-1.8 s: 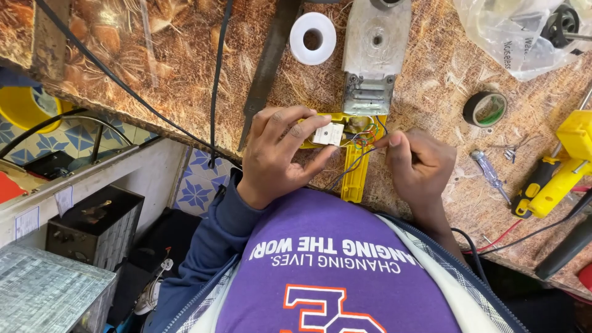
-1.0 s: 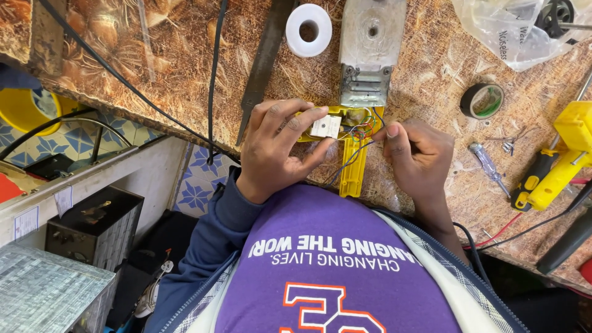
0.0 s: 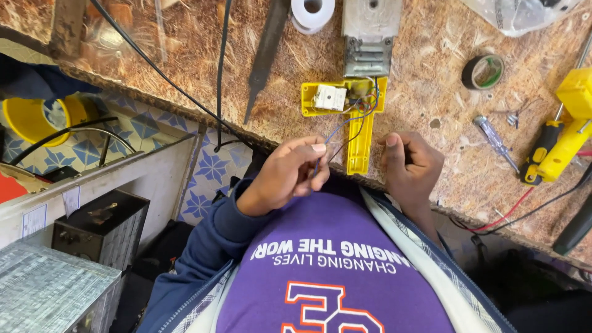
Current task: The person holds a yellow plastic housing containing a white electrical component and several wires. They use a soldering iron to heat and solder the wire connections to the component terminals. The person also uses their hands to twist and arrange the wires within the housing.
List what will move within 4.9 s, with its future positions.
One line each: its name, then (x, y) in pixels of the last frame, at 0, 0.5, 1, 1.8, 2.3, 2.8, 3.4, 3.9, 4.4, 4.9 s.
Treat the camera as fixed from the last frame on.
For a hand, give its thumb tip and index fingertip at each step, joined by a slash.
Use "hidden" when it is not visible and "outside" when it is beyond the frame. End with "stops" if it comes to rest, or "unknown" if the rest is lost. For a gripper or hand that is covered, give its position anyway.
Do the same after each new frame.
yellow plastic housing with metal heating plate: (359, 98) (359, 98) (359, 98) (347, 93) (353, 102) (351, 103) (352, 102) (370, 93) (385, 107) (386, 118)
white square electrical component: (330, 98) (330, 98) (330, 98) (330, 98) (330, 98) (330, 98) (330, 98) (330, 98) (330, 98) (345, 114)
bunch of thin colored wires: (352, 123) (363, 129) (362, 129) (339, 117) (340, 130) (340, 130) (340, 130) (356, 111) (376, 132) (376, 132)
left hand: (322, 146)/(323, 161) (340, 161)/(352, 174) (332, 158)/(342, 148) (323, 133)/(326, 146) (327, 143)/(329, 156) (327, 143)/(328, 155) (329, 143)/(331, 154) (324, 140)/(335, 131) (313, 138)/(325, 136) (328, 136)/(334, 111)
right hand: (397, 134)/(381, 144) (400, 127)/(384, 135) (379, 117)/(383, 120) (353, 111)/(392, 61) (354, 119)/(396, 69) (353, 123)/(394, 70) (353, 123)/(395, 70) (371, 117)/(407, 75) (398, 121)/(413, 93) (386, 130)/(400, 100)

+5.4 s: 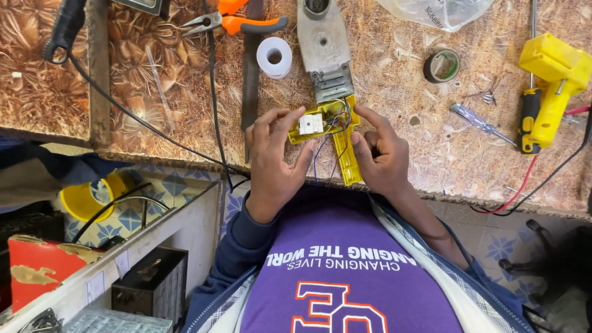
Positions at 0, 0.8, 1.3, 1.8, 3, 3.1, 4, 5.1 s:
white square electrical component: (311, 124) (306, 124) (311, 129) (313, 133) stops
bunch of thin colored wires: (332, 135) (332, 135) (332, 135) (334, 131) (348, 129) (348, 129) (328, 135) (331, 136)
right hand: (358, 134)/(358, 108) (357, 135)/(355, 115) (363, 120)/(356, 113) (351, 125)/(353, 126) (369, 114)/(371, 102) (371, 116)/(372, 103) (337, 138)/(339, 120) (352, 129)/(351, 115)

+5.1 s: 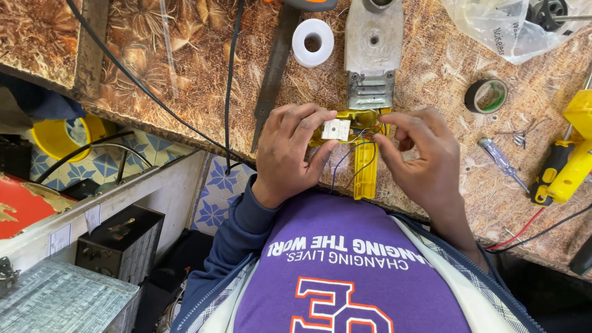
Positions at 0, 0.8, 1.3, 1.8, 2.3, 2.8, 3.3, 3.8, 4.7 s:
left hand: (336, 140)/(336, 112) (347, 148)/(339, 116) (345, 145)/(333, 116) (342, 144)/(328, 113) (344, 147)/(327, 114) (342, 151)/(332, 121) (344, 154)/(332, 123) (340, 144)/(326, 116) (326, 134)/(320, 113)
right hand: (380, 136)/(382, 120) (389, 131)/(393, 128) (358, 142)/(374, 130) (359, 138)/(373, 133) (362, 139)/(372, 123) (367, 131)/(371, 124) (378, 132)/(373, 132) (434, 117)/(431, 117) (387, 134)/(383, 129)

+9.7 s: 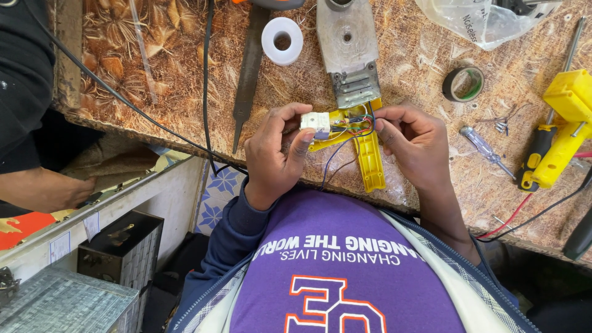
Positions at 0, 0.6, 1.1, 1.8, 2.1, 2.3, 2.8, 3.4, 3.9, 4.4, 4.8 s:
bunch of thin colored wires: (355, 137) (355, 137) (355, 137) (355, 137) (356, 137) (355, 137) (355, 137) (355, 138) (354, 139) (356, 124) (350, 132)
left hand: (310, 130)/(305, 110) (309, 131)/(305, 110) (310, 132)/(306, 111) (311, 132)/(305, 111) (310, 131)/(305, 110) (310, 132)/(306, 111) (311, 132)/(306, 110) (310, 133)/(305, 113) (311, 135)/(305, 114) (308, 134)/(306, 114) (361, 149)/(359, 134)

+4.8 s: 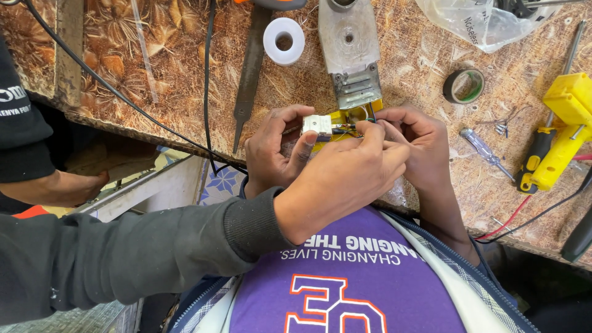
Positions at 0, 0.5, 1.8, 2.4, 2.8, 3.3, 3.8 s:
white square electrical component: (317, 126) (319, 130) (317, 133) (321, 134) stops
left hand: (362, 148)/(360, 133) (320, 143)/(309, 117) (359, 131)/(359, 133) (367, 125)/(367, 129) (363, 133)/(363, 139) (335, 146)/(328, 131) (351, 134)/(354, 137)
right hand: (377, 124)/(378, 119) (376, 119)/(375, 116) (397, 113)/(395, 107) stops

